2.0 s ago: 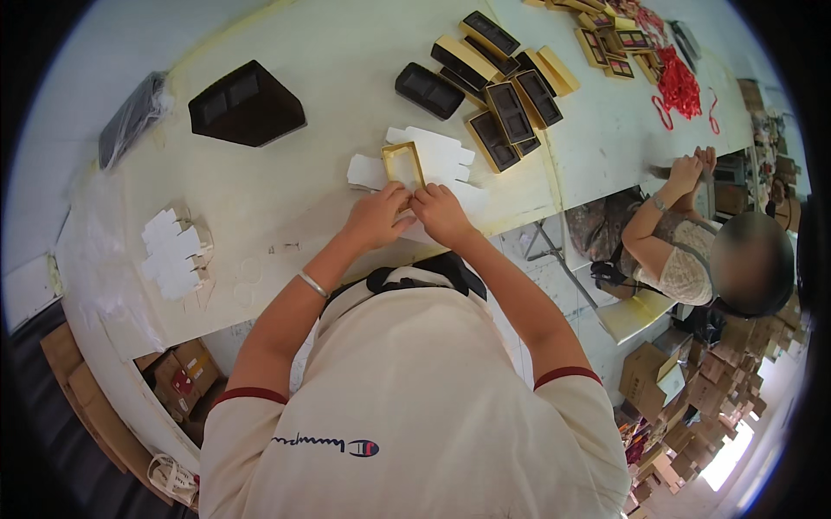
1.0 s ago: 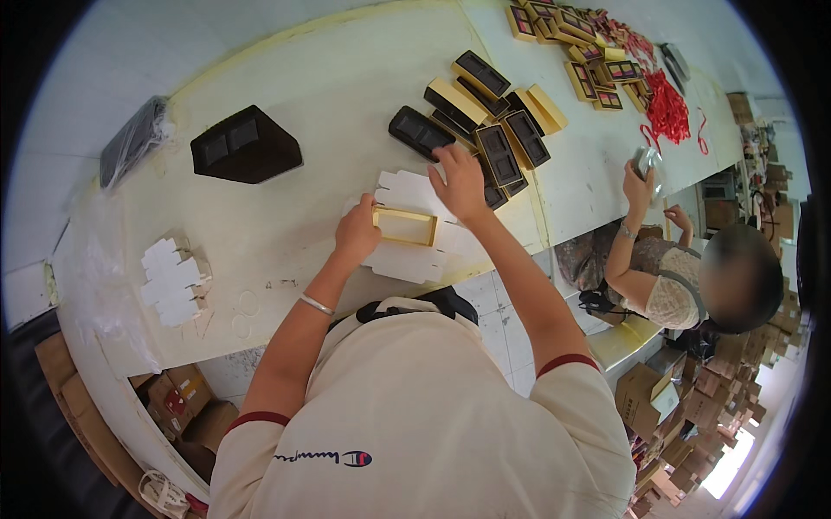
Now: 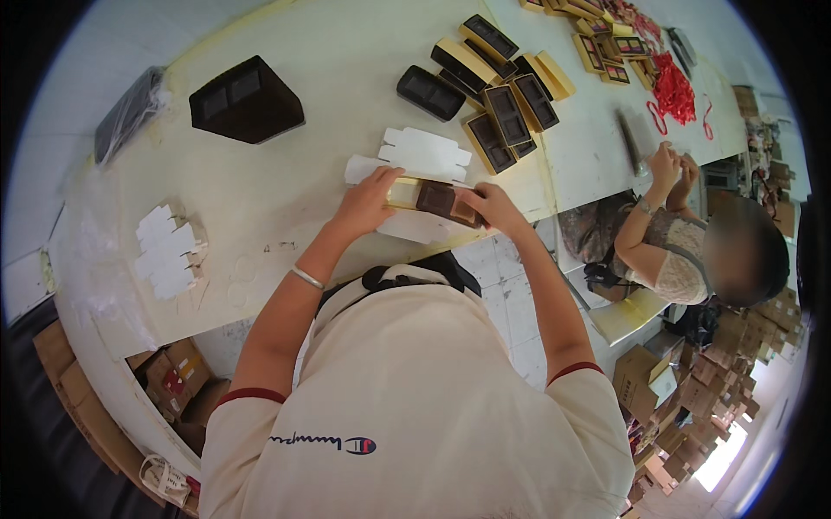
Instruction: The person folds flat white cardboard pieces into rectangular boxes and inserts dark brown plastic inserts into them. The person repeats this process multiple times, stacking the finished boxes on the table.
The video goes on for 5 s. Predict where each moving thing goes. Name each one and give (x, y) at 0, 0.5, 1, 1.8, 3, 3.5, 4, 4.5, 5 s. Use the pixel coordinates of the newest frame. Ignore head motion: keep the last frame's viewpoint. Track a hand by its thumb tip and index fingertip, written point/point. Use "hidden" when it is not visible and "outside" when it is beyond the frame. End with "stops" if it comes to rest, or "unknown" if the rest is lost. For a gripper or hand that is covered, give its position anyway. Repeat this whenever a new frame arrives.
gold cardboard box: (408, 193) (426, 199) (420, 202) (415, 202) (463, 139) hidden hidden hidden hidden
dark brown plastic insert: (449, 202) (428, 196) (423, 198) (419, 200) (466, 137) hidden hidden hidden hidden
white and gold cardboard box blank: (418, 162) (418, 162) (418, 162) (418, 162) (433, 187) (423, 154) stops
left hand: (393, 210)/(402, 171) (400, 215)/(407, 174) (427, 225)/(407, 173) (423, 222)/(425, 180) (391, 202)/(382, 169) (415, 215)/(414, 174) (409, 202)/(406, 186) (414, 214)/(409, 188) (417, 215)/(411, 185)
right hand: (454, 190)/(468, 207) (450, 204)/(454, 176) (447, 200)/(443, 184) (441, 229)/(439, 192) (478, 176)/(499, 135) (434, 219)/(432, 187) (450, 197)/(443, 188) (448, 203)/(440, 181) (445, 204)/(439, 182)

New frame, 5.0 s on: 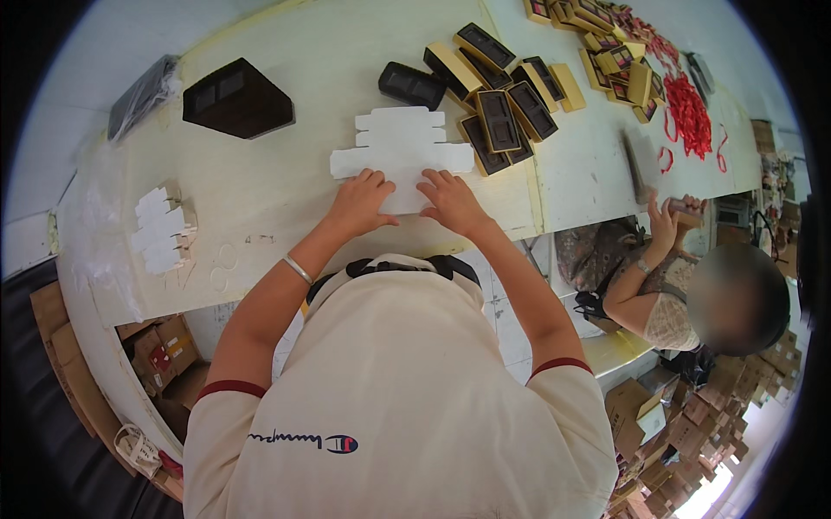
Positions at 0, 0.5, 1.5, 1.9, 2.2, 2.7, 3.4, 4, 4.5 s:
white and gold cardboard box blank: (401, 158) (402, 156) (410, 139) (389, 161) (402, 161) (396, 152) (386, 148) (401, 168) (401, 158)
left hand: (394, 222)/(391, 192) (393, 185)/(384, 179) (386, 172)/(370, 156) (366, 148)/(369, 154) (395, 143)/(393, 142) (391, 178)/(386, 173) (379, 170)/(378, 167) (377, 178)/(379, 153) (381, 180)/(385, 159)
right hand: (425, 214)/(421, 191) (429, 183)/(429, 169) (408, 170)/(410, 169) (420, 197)/(405, 167) (442, 202)/(422, 182) (417, 179)/(415, 160) (414, 169)/(409, 163) (428, 183)/(417, 170) (411, 197)/(407, 186)

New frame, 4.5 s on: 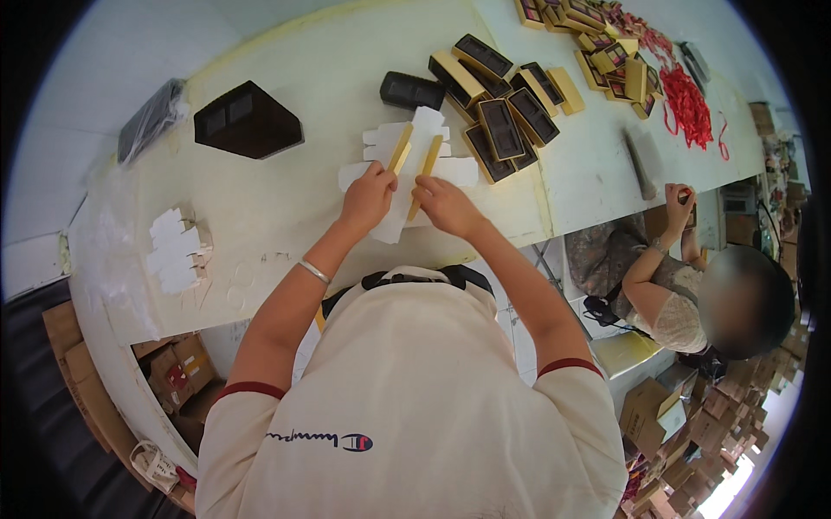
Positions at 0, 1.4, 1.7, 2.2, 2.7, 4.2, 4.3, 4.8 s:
white and gold cardboard box blank: (409, 173) (398, 167) (398, 162) (400, 162) (400, 159) (393, 181) (400, 182) (399, 171)
left hand: (390, 195)/(393, 174) (404, 207)/(401, 205) (399, 202)/(398, 187) (403, 204)/(401, 188) (402, 190)/(397, 175) (400, 219)/(398, 203) (399, 221)/(397, 203) (407, 211)/(404, 201)
right hand: (421, 210)/(417, 199) (426, 224)/(408, 200) (412, 202)/(413, 193) (414, 204)/(417, 189) (413, 202)/(415, 185) (438, 194)/(426, 178) (439, 199)/(420, 187) (413, 204)/(417, 200)

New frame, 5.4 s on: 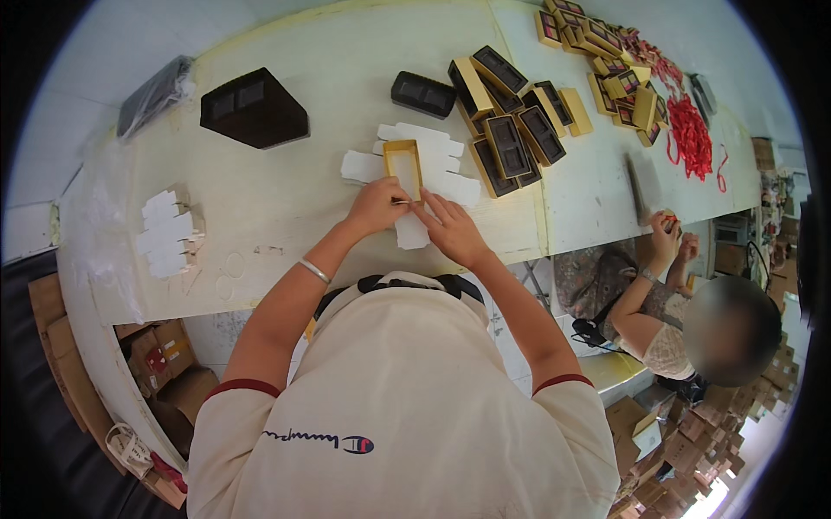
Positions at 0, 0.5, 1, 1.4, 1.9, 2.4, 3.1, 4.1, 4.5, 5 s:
white and gold cardboard box blank: (404, 173) (405, 177) (404, 173) (405, 175) (402, 205) (412, 201) (403, 199) (410, 201) (409, 198) (404, 194)
dark brown plastic insert: (423, 93) (423, 93) (423, 93) (423, 93) (423, 93) (425, 95) (444, 202) (411, 195) stops
left hand: (409, 209)/(405, 207) (406, 211)/(403, 194) (408, 206)/(402, 190) (405, 214)/(401, 210) (383, 214)/(403, 180) (393, 221)/(398, 183) (394, 220)/(396, 179) (398, 216)/(405, 174) (414, 218)/(409, 174) (412, 224)/(412, 177)
right hand: (435, 227)/(416, 205) (415, 212)/(414, 196) (419, 209)/(416, 194) (418, 215)/(414, 212) (442, 215)/(427, 210) (441, 118)/(439, 112) (447, 205)/(459, 202) (442, 210)/(432, 185) (431, 220)/(434, 179) (430, 210)/(422, 192)

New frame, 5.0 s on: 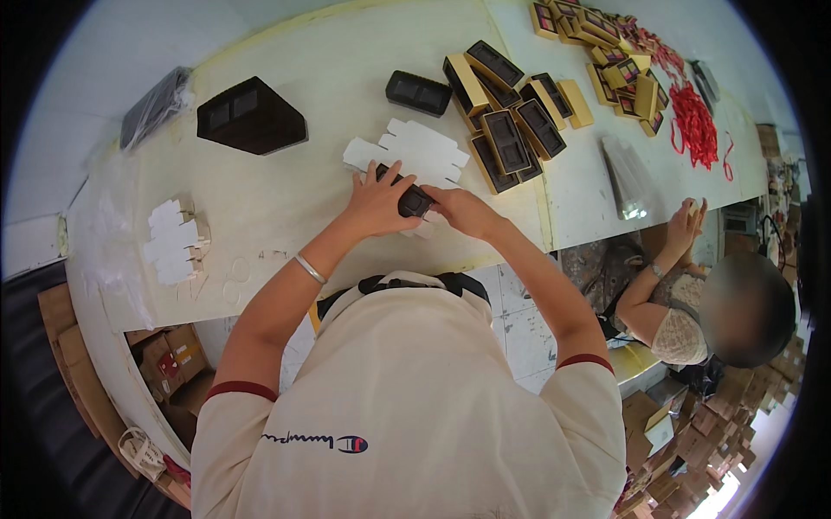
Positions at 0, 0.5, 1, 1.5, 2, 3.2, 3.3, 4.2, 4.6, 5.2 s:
white and gold cardboard box blank: (404, 195) (402, 197) (401, 215) (396, 209) (525, 99) (549, 91) stops
dark brown plastic insert: (406, 193) (403, 195) (403, 211) (397, 206) (524, 98) (553, 88) stops
white and gold cardboard box blank: (417, 157) (417, 157) (417, 157) (417, 157) (413, 178) (413, 175) (410, 176) (410, 163) (405, 175) (404, 171)
left hand: (413, 225)/(411, 177) (411, 227)/(412, 182) (391, 208)/(401, 176) (372, 196)/(370, 176) (396, 232)/(391, 188) (387, 212)/(383, 211) (387, 216)/(381, 214) (390, 191)/(389, 189) (391, 211)/(395, 194) (394, 199)/(393, 198)
right hand: (430, 210)/(422, 192) (427, 220)/(419, 188) (415, 223)/(412, 189) (408, 244)/(410, 196) (464, 193)/(474, 142) (425, 217)/(427, 214) (423, 219)/(424, 214) (436, 194)/(436, 190) (425, 194)/(430, 188) (417, 201)/(424, 200)

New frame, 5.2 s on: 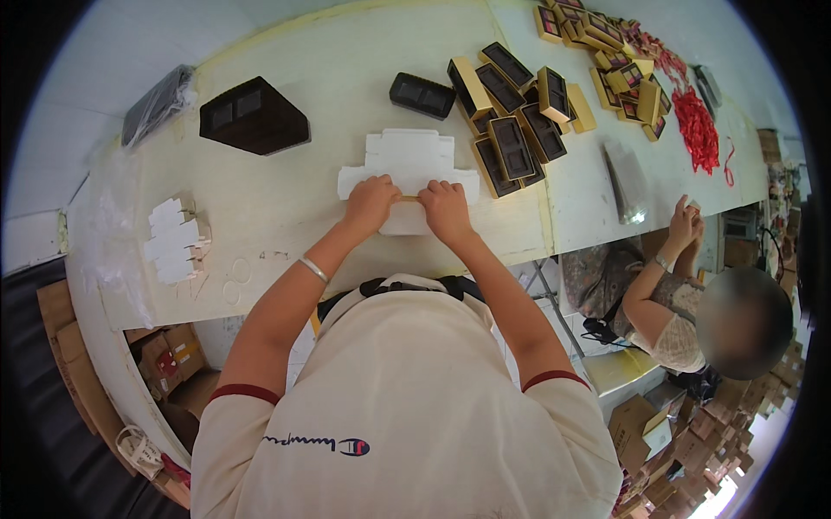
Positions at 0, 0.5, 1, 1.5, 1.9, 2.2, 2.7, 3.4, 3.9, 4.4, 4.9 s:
white and gold cardboard box blank: (408, 175) (386, 161) (406, 191) (404, 182) (405, 181) (403, 175) (411, 184) (406, 184) (408, 179) (411, 175) (413, 171)
left hand: (397, 202)/(396, 201) (399, 194)/(391, 190) (399, 173)/(394, 169) (392, 209)/(392, 201) (397, 210)/(397, 200) (395, 195)/(392, 193) (383, 189)/(387, 160) (383, 240)/(391, 220) (402, 216)/(401, 206) (414, 213)/(402, 208) (415, 209)/(413, 188)
right hand: (420, 205)/(426, 203) (400, 211)/(396, 203) (452, 227)/(438, 213) (418, 200)/(419, 183) (420, 210)/(417, 198) (418, 188)/(415, 186) (425, 202)/(424, 198) (412, 224)/(417, 220) (412, 222)/(400, 196) (429, 223)/(418, 203) (422, 209)/(425, 192)

